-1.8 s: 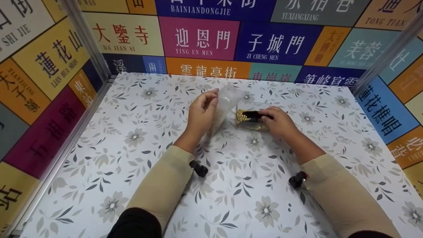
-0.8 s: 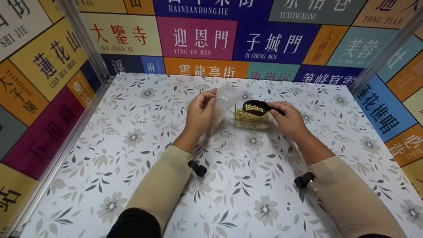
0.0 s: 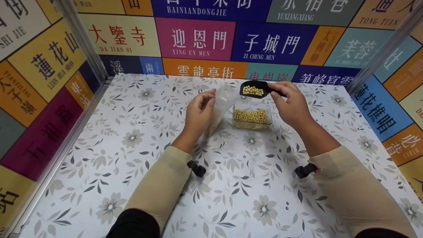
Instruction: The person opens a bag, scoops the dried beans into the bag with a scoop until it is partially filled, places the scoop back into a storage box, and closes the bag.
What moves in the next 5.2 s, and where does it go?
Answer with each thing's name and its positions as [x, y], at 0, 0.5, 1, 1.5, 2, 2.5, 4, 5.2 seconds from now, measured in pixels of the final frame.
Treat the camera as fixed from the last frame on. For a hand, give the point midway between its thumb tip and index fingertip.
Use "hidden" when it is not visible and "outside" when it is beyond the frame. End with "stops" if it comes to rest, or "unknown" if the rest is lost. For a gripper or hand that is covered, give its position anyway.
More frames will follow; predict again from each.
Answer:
black plastic scoop: [256, 89] [249, 88] [249, 87] [263, 89] [263, 105] [259, 112] [248, 109] [259, 94]
right hand: [274, 86] [265, 84] [264, 83] [279, 85] [276, 100] [271, 105] [260, 104] [274, 90]

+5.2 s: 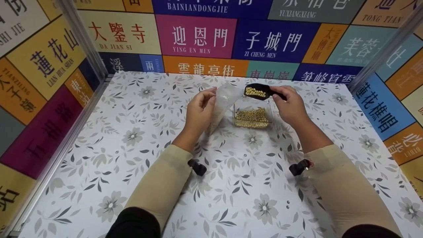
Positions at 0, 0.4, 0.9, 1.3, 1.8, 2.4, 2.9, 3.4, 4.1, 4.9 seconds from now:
black plastic scoop: [260, 92] [258, 83] [251, 83] [250, 84] [263, 87] [265, 111] [264, 115] [260, 116] [250, 115] [251, 114]
right hand: [276, 88] [275, 79] [266, 79] [265, 79] [280, 84] [280, 106] [276, 109] [270, 108] [261, 111] [264, 110]

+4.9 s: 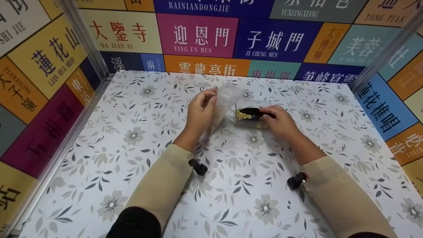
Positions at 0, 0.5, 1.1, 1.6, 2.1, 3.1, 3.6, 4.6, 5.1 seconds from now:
black plastic scoop: [252, 114] [255, 112] [262, 100] [260, 84] [250, 84] [265, 98] [266, 106] [252, 111] [249, 110]
right hand: [265, 110] [270, 108] [278, 96] [277, 81] [265, 79] [281, 92] [278, 100] [265, 105] [262, 105]

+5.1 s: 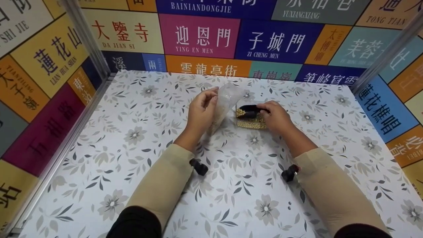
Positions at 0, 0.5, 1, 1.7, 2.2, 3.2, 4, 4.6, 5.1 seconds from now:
black plastic scoop: [250, 111] [251, 109] [256, 106] [262, 88] [253, 87] [262, 90] [253, 116] [253, 116] [270, 119]
right hand: [263, 106] [265, 104] [271, 102] [278, 85] [269, 83] [279, 87] [266, 110] [265, 108] [247, 96]

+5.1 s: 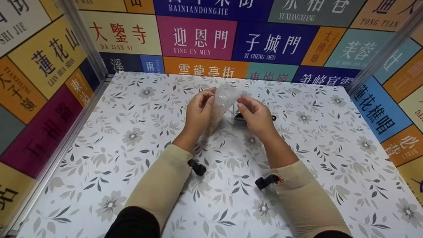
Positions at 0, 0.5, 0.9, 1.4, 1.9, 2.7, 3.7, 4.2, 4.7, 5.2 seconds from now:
clear plastic zip bag: [221, 108] [221, 108] [220, 111] [217, 112] [216, 114] [215, 123] stops
left hand: [218, 94] [221, 94] [219, 89] [215, 90] [215, 91] [213, 92] [208, 101] stops
right hand: [244, 97] [238, 99] [237, 101] [231, 104] [230, 106] [233, 109] [239, 104] stops

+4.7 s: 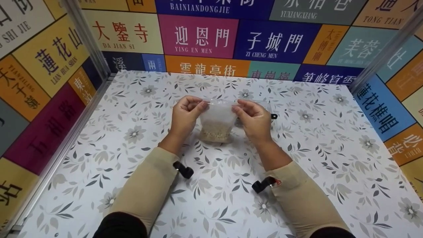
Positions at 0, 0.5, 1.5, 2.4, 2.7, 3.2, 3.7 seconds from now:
left hand: [208, 99] [211, 99] [217, 101] [219, 102] [215, 99] [204, 95] [196, 89]
right hand: [241, 102] [240, 100] [233, 102] [228, 102] [231, 101] [239, 96] [241, 88]

